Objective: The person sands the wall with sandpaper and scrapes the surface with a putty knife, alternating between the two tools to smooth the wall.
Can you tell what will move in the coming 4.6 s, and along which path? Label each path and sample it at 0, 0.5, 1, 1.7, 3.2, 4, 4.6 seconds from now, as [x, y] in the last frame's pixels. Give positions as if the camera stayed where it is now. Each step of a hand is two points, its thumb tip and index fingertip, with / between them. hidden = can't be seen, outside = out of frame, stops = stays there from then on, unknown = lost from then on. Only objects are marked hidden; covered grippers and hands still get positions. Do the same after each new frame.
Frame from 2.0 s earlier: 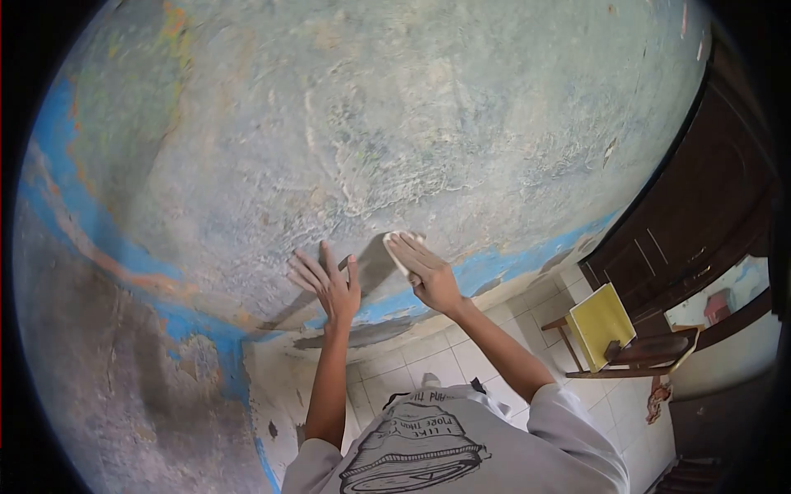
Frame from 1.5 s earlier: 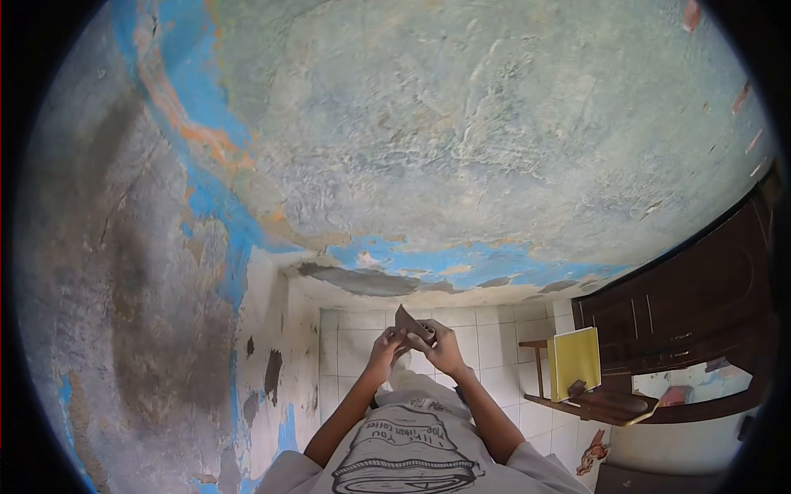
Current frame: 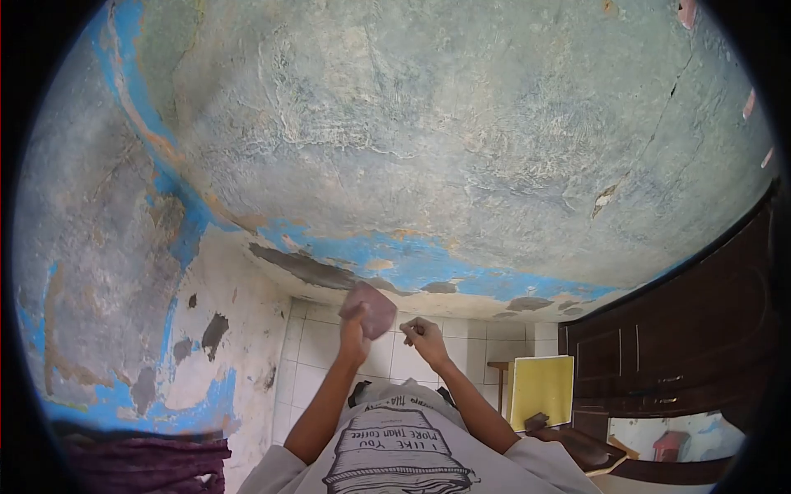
folded reddish-brown sandpaper: [368, 310] [233, 112] [253, 62] [231, 95] [200, 105] [235, 141] [216, 119]
left hand: [364, 307]/[362, 299] [251, 112]/[232, 94] [291, 61]/[277, 36] [257, 92]/[242, 72] [222, 105]/[213, 87] [260, 143]/[249, 126] [237, 114]/[225, 97]
right hand: [401, 327]/[403, 330] [414, 280]/[409, 276] [440, 216]/[443, 206] [394, 194]/[428, 172] [371, 194]/[413, 171] [373, 197]/[413, 171] [375, 202]/[414, 173]

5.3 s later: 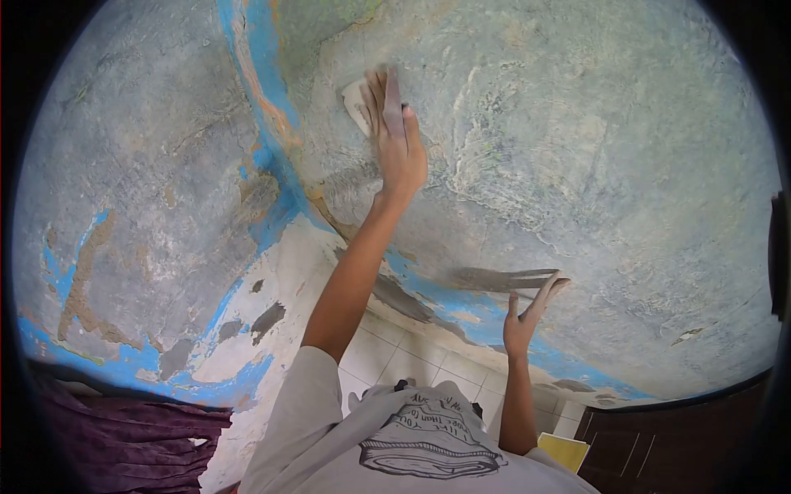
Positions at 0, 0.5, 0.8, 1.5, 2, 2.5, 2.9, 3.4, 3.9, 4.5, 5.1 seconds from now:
folded reddish-brown sandpaper: [373, 103] [475, 98] [515, 229] [553, 228] [546, 252] [550, 274] [595, 235] [637, 233] [564, 381] [545, 401] [442, 383]
left hand: [417, 108]/[391, 74] [528, 127]/[506, 78] [541, 243]/[533, 208] [583, 247]/[572, 210] [569, 268]/[560, 235] [573, 286]/[564, 255] [621, 251]/[613, 209] [652, 254]/[648, 210] [565, 377]/[560, 369] [556, 408]/[551, 401] [448, 387]/[451, 380]
right hand: [517, 291]/[558, 271] [573, 309]/[607, 292] [570, 328]/[602, 304] [606, 352]/[636, 333] [594, 339]/[625, 321] [598, 343]/[625, 323] [606, 352]/[632, 330] [604, 369]/[624, 350] [578, 389]/[572, 378] [546, 405]/[537, 407] [447, 399]/[444, 408]

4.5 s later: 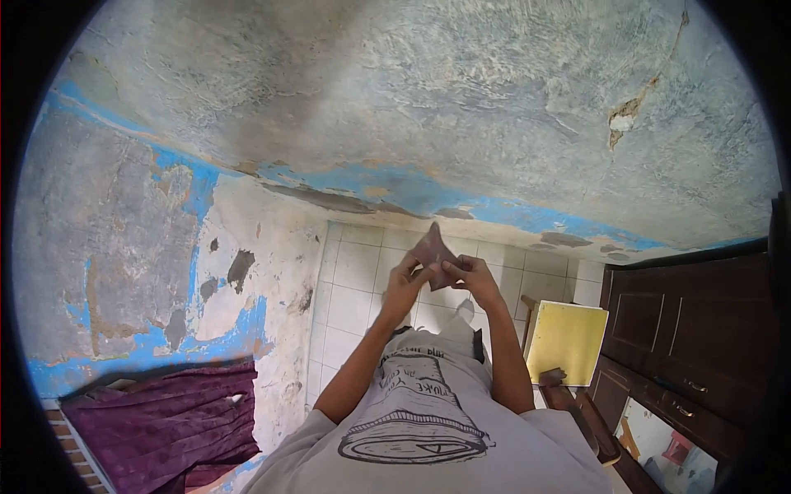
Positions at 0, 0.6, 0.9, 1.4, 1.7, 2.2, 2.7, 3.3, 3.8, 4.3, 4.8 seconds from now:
folded reddish-brown sandpaper: [435, 258] [313, 262] [274, 275] [273, 269] [246, 241] [197, 177] [183, 167] [190, 160] [191, 160] [191, 160] [186, 152]
left hand: [434, 264]/[435, 256] [309, 263]/[321, 256] [265, 271]/[279, 265] [264, 267]/[276, 263] [236, 240]/[249, 236] [189, 175]/[196, 171] [184, 164]/[183, 156] [195, 163]/[190, 153] [195, 161]/[190, 152] [196, 162]/[190, 153] [189, 156]/[183, 149]
right hand: [446, 264]/[445, 268] [321, 276]/[333, 287] [275, 286]/[296, 297] [274, 280]/[296, 283] [257, 230]/[270, 229] [261, 172]/[266, 168] [261, 179]/[268, 172] [228, 180]/[234, 172] [232, 190]/[240, 182] [225, 181]/[234, 173] [226, 173]/[233, 165]

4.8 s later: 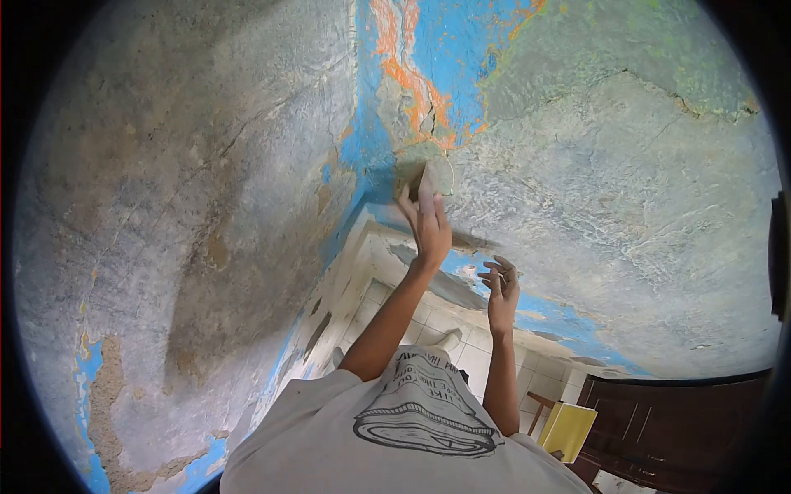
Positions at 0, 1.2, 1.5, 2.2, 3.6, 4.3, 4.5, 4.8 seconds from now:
folded reddish-brown sandpaper: [431, 183] [426, 197] [432, 175] [424, 211] [443, 197] [481, 151] [467, 204] [502, 147]
left hand: [437, 196]/[426, 173] [437, 208]/[426, 185] [443, 188]/[430, 165] [438, 219]/[424, 197] [468, 213]/[457, 190] [503, 180]/[499, 153] [489, 228]/[486, 202] [526, 177]/[525, 146]
right hand: [494, 269]/[495, 259] [500, 262]/[536, 242] [497, 265]/[534, 248] [501, 270]/[537, 251] [496, 283]/[531, 263] [518, 281]/[546, 262] [526, 281]/[549, 262] [550, 286]/[575, 268]

